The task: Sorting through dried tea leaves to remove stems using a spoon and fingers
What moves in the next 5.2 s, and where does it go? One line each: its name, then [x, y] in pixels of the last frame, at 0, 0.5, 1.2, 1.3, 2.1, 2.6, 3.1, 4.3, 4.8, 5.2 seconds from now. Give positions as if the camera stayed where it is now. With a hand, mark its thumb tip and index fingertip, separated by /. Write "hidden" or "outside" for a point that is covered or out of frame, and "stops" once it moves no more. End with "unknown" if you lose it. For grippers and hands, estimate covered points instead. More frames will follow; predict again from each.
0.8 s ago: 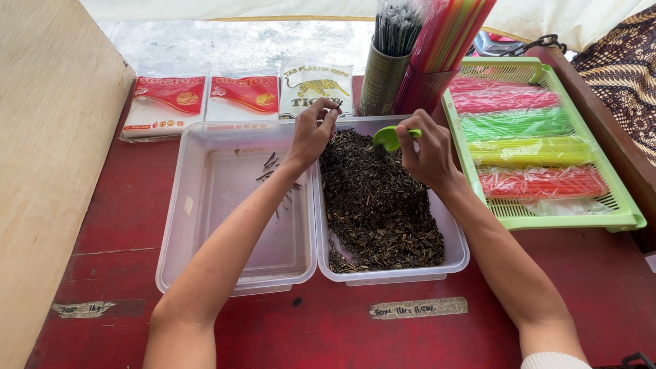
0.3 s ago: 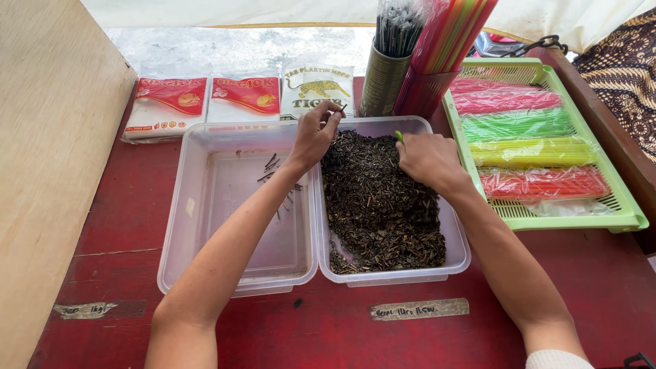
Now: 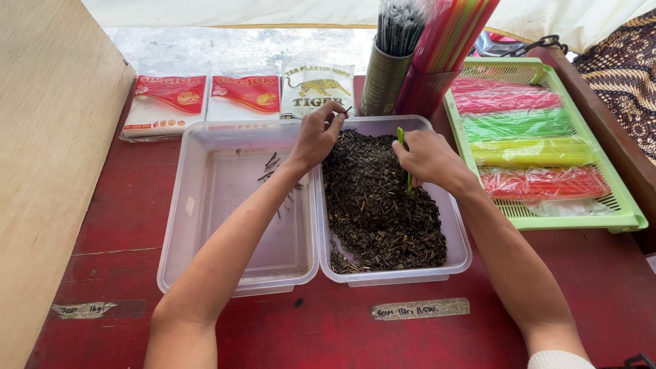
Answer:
green plastic spoon: [405, 159] [400, 134] [404, 192] [397, 174] [409, 124] [415, 159] [403, 142] [396, 153] [397, 141] [394, 130]
small bunch of dark tea stems: [345, 112] [350, 116] [353, 119] [354, 119] [354, 121] [354, 120] [358, 125] [358, 128] [358, 130] [367, 135]
left hand: [343, 116]/[350, 115] [346, 122]/[352, 121] [348, 125]/[353, 123] [348, 125]/[353, 124] [348, 126]/[353, 125] [349, 127]/[354, 126] [354, 132]/[357, 130] [355, 135]/[355, 132] [356, 136]/[355, 134] [363, 141]/[363, 139]
right hand: [396, 146]/[407, 164] [400, 121]/[402, 131] [385, 169]/[402, 186] [388, 147]/[394, 166] [419, 112]/[416, 116] [418, 132]/[424, 151] [408, 114]/[409, 138] [400, 113]/[405, 139] [411, 107]/[403, 134] [413, 104]/[403, 122]

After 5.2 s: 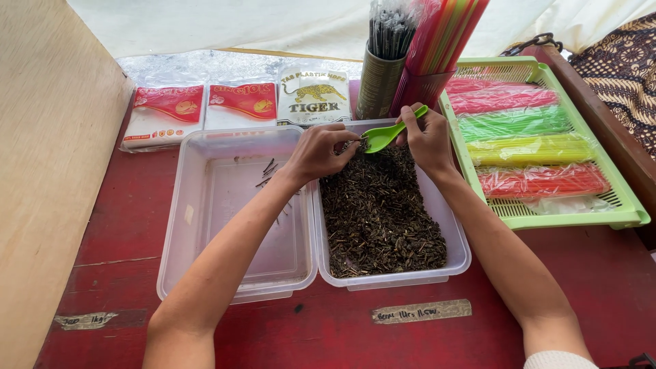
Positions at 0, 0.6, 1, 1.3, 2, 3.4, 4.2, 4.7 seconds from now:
green plastic spoon: [387, 133] [382, 133] [388, 123] [374, 137] [382, 135] [391, 128] stops
small bunch of dark tea stems: [361, 139] [360, 140] [360, 125] [349, 119] [344, 120] [355, 129] stops
left hand: [357, 145]/[357, 144] [356, 147]/[360, 143] [353, 132]/[360, 126] [346, 126]/[351, 121] [343, 126]/[345, 123] [354, 136]/[356, 132] stops
right hand: [406, 107]/[396, 126] [395, 113]/[387, 127] [409, 106]/[397, 119] [386, 124]/[383, 135] [396, 118]/[395, 138] [416, 105]/[403, 122] stops

